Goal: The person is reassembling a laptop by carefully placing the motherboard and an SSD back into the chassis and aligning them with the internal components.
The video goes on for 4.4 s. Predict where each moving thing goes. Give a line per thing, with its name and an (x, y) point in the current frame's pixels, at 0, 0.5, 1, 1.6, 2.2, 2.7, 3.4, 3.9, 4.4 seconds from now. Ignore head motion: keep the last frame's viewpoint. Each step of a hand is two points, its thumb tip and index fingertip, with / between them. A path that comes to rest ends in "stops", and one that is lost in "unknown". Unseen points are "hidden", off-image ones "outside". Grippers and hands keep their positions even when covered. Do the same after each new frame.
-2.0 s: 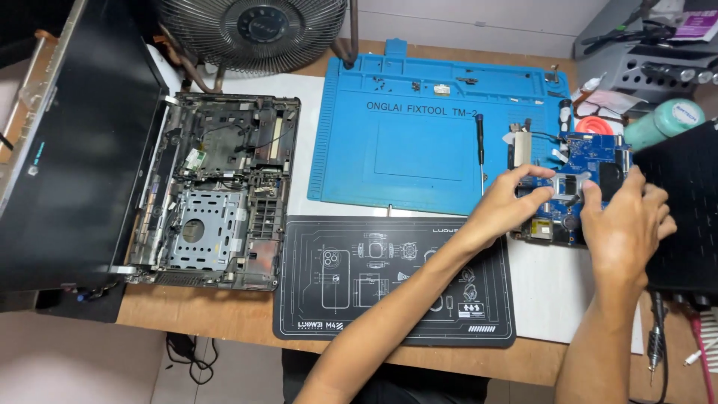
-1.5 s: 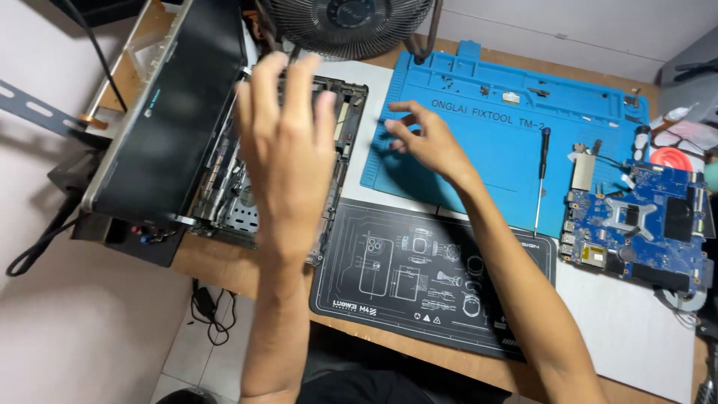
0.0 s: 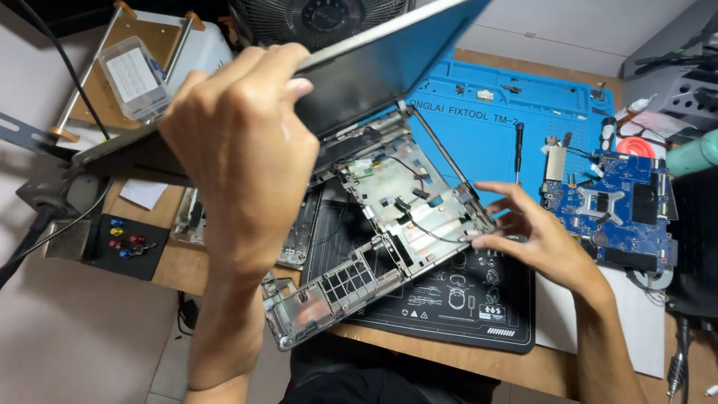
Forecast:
open laptop chassis with screen: (353, 146) (448, 140) (460, 131) (463, 129) (459, 134) (449, 123) stops
black screwdriver with blue cap: (518, 157) hidden hidden (646, 145) (465, 193) (456, 187) stops
left hand: (288, 69)/(306, 71) (459, 55)/(480, 44) (449, 27)/(480, 3) (473, 35)/(493, 36) (482, 56)/(500, 54) (480, 20)/(498, 6) outside (365, 16)/(361, 1) (357, 18)/(359, 32)
right hand: (477, 247)/(475, 186) (512, 277)/(527, 230) (555, 155)/(552, 146) (649, 112)/(643, 102) (429, 198)/(458, 164) (421, 198)/(455, 154) (424, 196)/(454, 161) (442, 193)/(434, 179) (448, 193)/(442, 177)

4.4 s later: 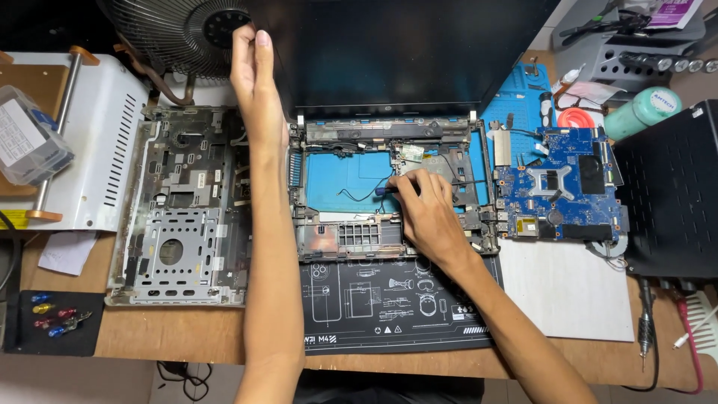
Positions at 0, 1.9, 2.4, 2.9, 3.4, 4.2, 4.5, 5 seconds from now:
black screwdriver with blue cap: (404, 191) (423, 190) (423, 190) (423, 190) (418, 190) (399, 281) (391, 281) (380, 288)
left hand: (259, 35)/(267, 49) (254, 34)/(264, 56) (227, 36)/(237, 20) (216, 31)/(225, 14) (229, 26)/outside (223, 25)/outside (253, 21)/outside (262, 65)/(264, 68)
right hand: (402, 199)/(392, 184) outside (441, 14)/(455, 3) (445, 50)/(451, 9) (400, 198)/(400, 184) (377, 291)/(353, 281) (366, 291)/(352, 275) (365, 282)/(362, 257)

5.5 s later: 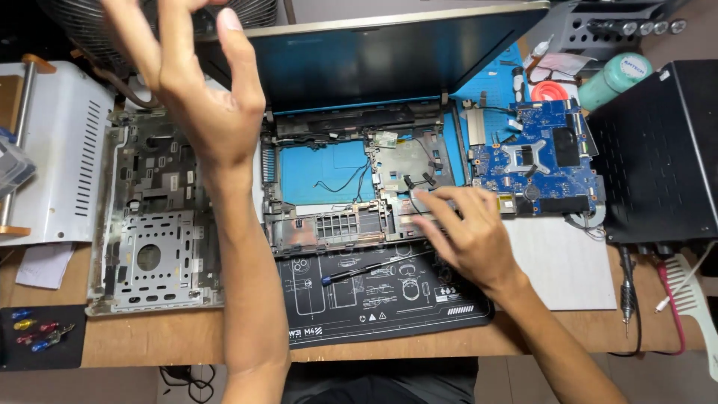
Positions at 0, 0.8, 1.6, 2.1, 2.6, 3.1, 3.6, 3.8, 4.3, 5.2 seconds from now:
blue laptop motherboard: (533, 158) (545, 163) (552, 161) (541, 204) (433, 237) (359, 243) (324, 216) (324, 212) (320, 206) (317, 192)
left hand: (222, 18)/(221, 18) (489, 139)/(494, 132) (516, 123)/(520, 114) (487, 167)/(489, 145) (368, 204)/(358, 189) (304, 179)/(315, 183) (277, 146)/(289, 136) (277, 144)/(286, 141) (277, 145)/(278, 142) (267, 144)/(278, 124)
right hand: (414, 222)/(419, 194) (586, 228)/(592, 208) (597, 232)/(607, 213) (578, 260)/(578, 228) (503, 269)/(498, 253) (439, 256)/(434, 246) (389, 242)/(387, 233) (388, 238)/(386, 231) (388, 231)/(386, 225) (377, 222)/(378, 214)

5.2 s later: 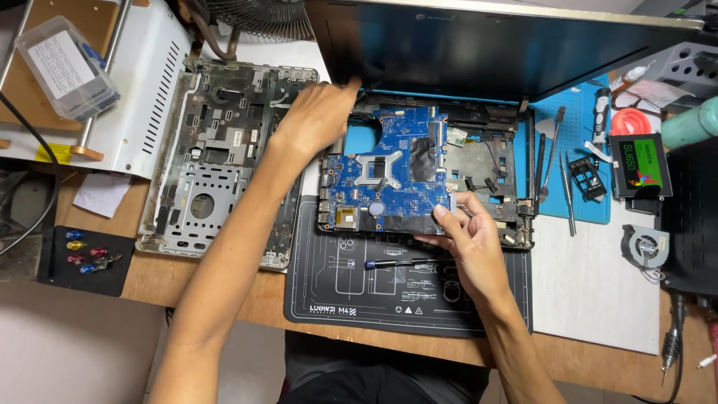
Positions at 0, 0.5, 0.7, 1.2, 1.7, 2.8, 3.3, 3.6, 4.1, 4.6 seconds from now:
blue laptop motherboard: (384, 171) (385, 177) (386, 178) (383, 179) (391, 179) stops
left hand: (341, 113)/(354, 95) (339, 118)/(351, 103) (341, 118)/(352, 97) (342, 116)/(353, 89) (390, 163)/(436, 139) (405, 157)/(450, 142) (404, 153)/(454, 140) (405, 149)/(455, 141) (401, 152)/(453, 144) (399, 162)/(437, 145)
right hand: (441, 212)/(441, 204) (456, 214)/(448, 204) (455, 206)/(445, 203) (482, 168)/(469, 164) (449, 181)/(446, 165) (448, 182)/(455, 169) (459, 172)/(447, 169) (460, 177)/(448, 173) (461, 174)/(448, 169) (462, 169)/(449, 160)

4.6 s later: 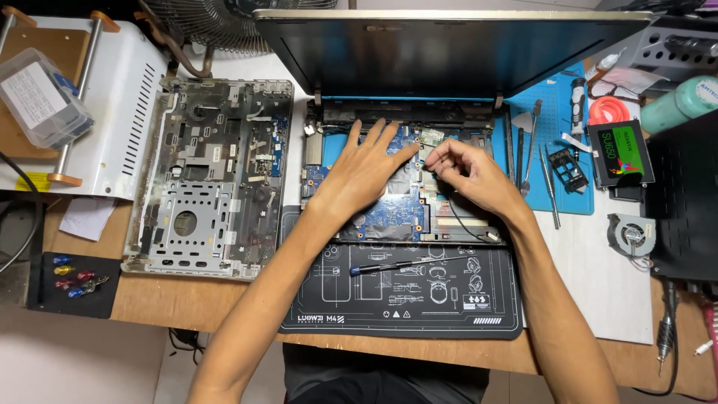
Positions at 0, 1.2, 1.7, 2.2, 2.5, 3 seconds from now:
blue laptop motherboard: (370, 187) (357, 181) (364, 181) stops
left hand: (376, 167)/(412, 147) (311, 132)/(310, 130) (346, 121)/(344, 124) (325, 117)/(325, 120) (339, 122)/(334, 122) (342, 125)/(343, 127)
right hand: (438, 170)/(425, 162) (368, 113)/(364, 110) (397, 114)/(392, 113) (417, 131)/(416, 133) (415, 140)/(415, 141) (416, 133)/(416, 137)

